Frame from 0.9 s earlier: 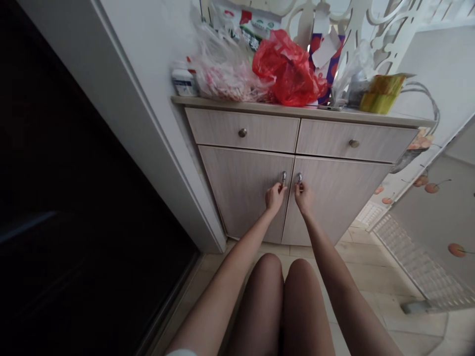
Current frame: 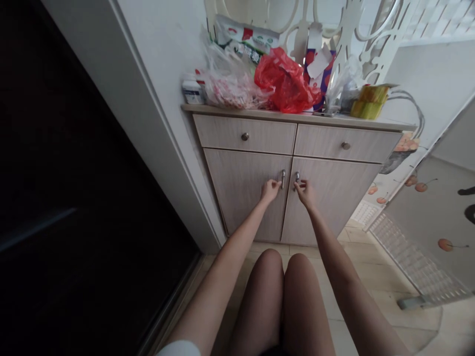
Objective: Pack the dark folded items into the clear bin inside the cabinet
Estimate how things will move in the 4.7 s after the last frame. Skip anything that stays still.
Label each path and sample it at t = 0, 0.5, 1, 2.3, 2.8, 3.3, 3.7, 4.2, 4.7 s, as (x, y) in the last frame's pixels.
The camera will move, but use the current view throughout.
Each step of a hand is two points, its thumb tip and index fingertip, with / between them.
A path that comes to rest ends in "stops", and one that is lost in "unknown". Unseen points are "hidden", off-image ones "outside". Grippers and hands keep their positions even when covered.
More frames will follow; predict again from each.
left wooden cabinet door: (249, 193) (249, 193) (249, 193) (198, 229) (169, 223) (166, 219) stops
right wooden cabinet door: (330, 200) (330, 200) (330, 200) (372, 238) (384, 239) (401, 239) stops
clear plastic bin: (293, 179) (293, 179) (293, 179) (293, 179) (293, 179) (293, 179) (294, 178) (297, 189) (285, 249)
left hand: (280, 181)/(278, 188) (272, 176)/(278, 194) (281, 175)/(281, 185) (163, 238)/(168, 248) (86, 238)/(128, 226) (270, 185)/(267, 180) (282, 178)/(281, 181) (277, 194)/(276, 196) (260, 266)/(263, 268)

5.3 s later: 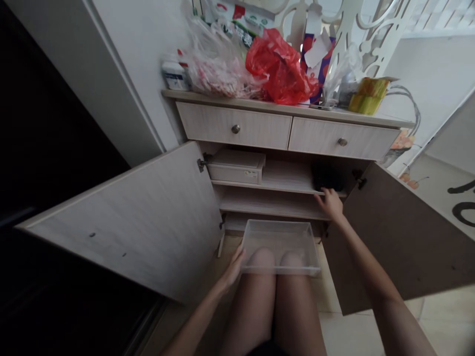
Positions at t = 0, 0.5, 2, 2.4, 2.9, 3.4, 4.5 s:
dark plaid folded umbrella: (320, 177) (314, 177) (279, 236) (279, 237) (279, 239) (277, 236) (279, 234)
navy folded umbrella: (330, 177) (330, 177) (328, 176) (328, 183) (305, 213) (277, 250) (278, 250)
right hand: (316, 197)/(320, 192) (314, 190)/(316, 184) (326, 188)/(328, 184) (331, 189)/(334, 186) (331, 228)/(328, 218) (308, 254)/(297, 248) (335, 188)/(340, 186)

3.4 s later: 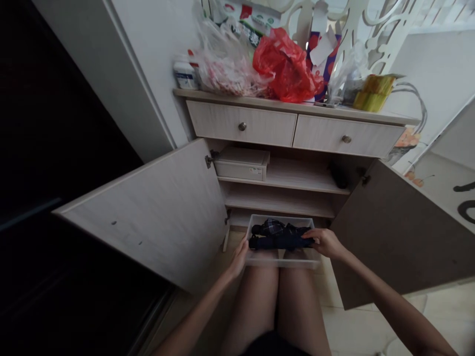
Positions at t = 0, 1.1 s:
right hand: (311, 247)/(300, 241) (337, 185)/(343, 183)

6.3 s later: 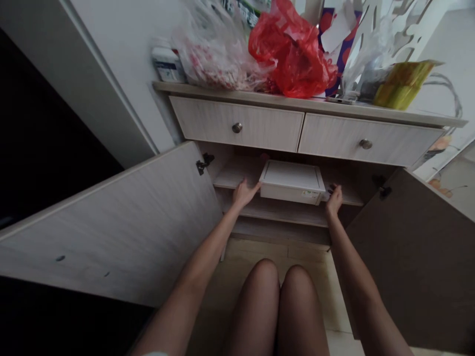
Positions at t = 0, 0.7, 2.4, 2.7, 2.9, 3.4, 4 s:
left wooden cabinet door: (122, 232) (122, 232) hidden (164, 230) (193, 227) (239, 210) (239, 195)
right wooden cabinet door: (419, 257) (419, 257) hidden (400, 254) (375, 242) (343, 219) (340, 207)
white plastic drawer case: (292, 182) (293, 168) (296, 176) stops
right hand: (334, 186)/(326, 185) (314, 180)/(315, 183) unknown

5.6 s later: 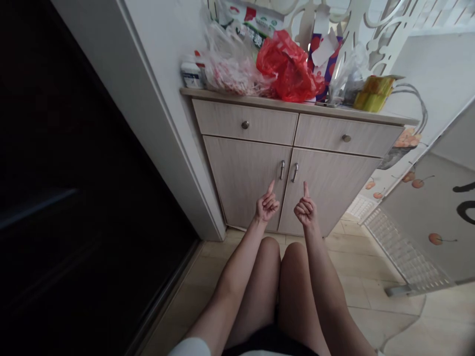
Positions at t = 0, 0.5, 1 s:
right wooden cabinet door: (330, 190) (330, 190) (332, 199)
left hand: (271, 193)/(271, 180) (286, 174)/(280, 165) (272, 190)/(271, 186)
right hand: (302, 198)/(305, 182) (291, 174)/(294, 169) (303, 193)/(303, 200)

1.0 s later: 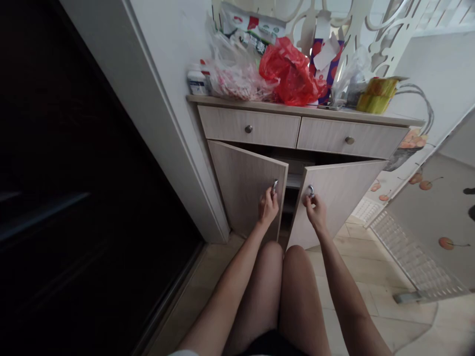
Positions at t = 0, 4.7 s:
left wooden cabinet door: (249, 193) (159, 211)
right wooden cabinet door: (335, 203) (367, 209)
left hand: (275, 194)/(273, 189) (251, 166)/(248, 162)

